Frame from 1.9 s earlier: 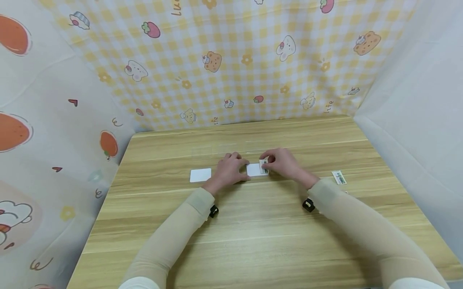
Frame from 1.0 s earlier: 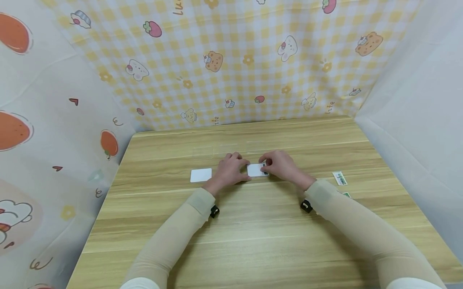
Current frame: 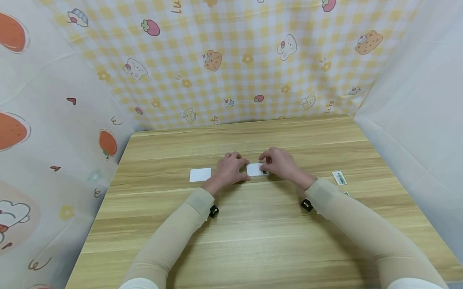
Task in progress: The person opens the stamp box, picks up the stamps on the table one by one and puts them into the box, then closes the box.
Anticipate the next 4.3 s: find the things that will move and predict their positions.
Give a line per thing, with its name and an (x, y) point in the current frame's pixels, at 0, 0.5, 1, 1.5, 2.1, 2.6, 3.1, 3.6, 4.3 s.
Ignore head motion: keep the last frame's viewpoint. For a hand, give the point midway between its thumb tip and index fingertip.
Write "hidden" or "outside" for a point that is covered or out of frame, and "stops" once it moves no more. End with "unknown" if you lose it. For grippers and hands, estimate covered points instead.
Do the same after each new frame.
right hand: (257, 165) (261, 161) (270, 158) (281, 159) (297, 158) (312, 158) (327, 163) (334, 169) (335, 176)

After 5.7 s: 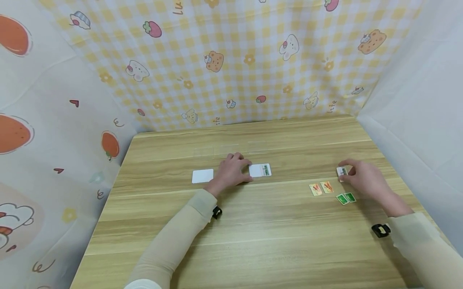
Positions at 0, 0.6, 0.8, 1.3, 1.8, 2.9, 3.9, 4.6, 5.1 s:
white stamp with green picture: (341, 173) (337, 168) (334, 168) (322, 167) (312, 166) (289, 164) (261, 166) (255, 168) (254, 169)
right hand: (338, 173) (333, 166) (330, 167) (319, 167) (308, 165) (285, 162) (258, 163) (251, 167) (251, 166)

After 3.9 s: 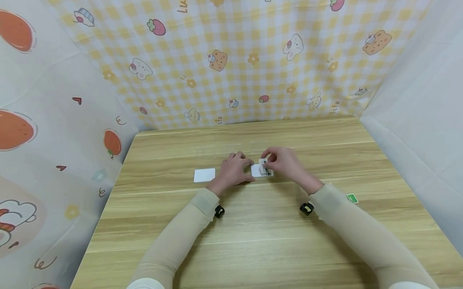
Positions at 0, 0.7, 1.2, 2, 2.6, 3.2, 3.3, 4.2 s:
right hand: (261, 163) (254, 166) (253, 166) (254, 166) (259, 152) (275, 151) (279, 152) (315, 173)

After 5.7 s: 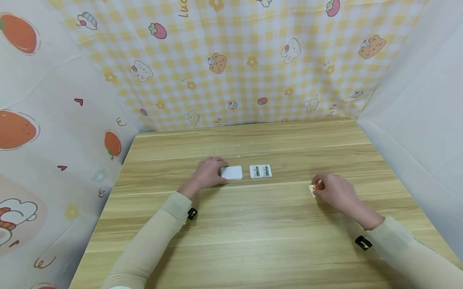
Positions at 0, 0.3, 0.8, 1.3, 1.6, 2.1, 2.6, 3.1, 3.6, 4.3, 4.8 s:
cream stamp with orange picture: (314, 189) (314, 190) (313, 189) (308, 188) (302, 186) (288, 181) (275, 174) (258, 169) (241, 168) (236, 171) (236, 172)
right hand: (312, 189) (313, 189) (311, 190) (307, 188) (301, 184) (287, 178) (274, 172) (256, 167) (238, 166) (232, 168) (233, 168)

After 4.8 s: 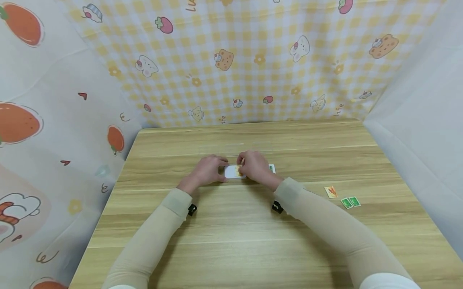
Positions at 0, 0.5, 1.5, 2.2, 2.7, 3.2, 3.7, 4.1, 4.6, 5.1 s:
right hand: (237, 168) (238, 167) (248, 163) (290, 165) (315, 171) (326, 182) (326, 187) (326, 189) stops

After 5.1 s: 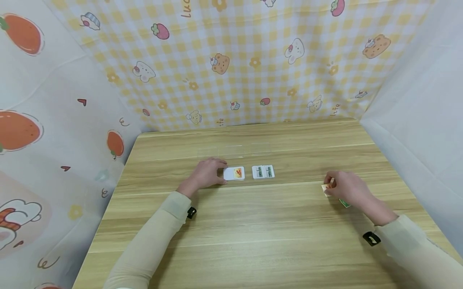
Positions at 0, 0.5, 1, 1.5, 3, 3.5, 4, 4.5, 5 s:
cream stamp with orange picture: (327, 189) (327, 188) (316, 182) (297, 176) (234, 168) (231, 170) stops
right hand: (325, 190) (324, 187) (314, 180) (296, 173) (233, 166) (228, 170) stops

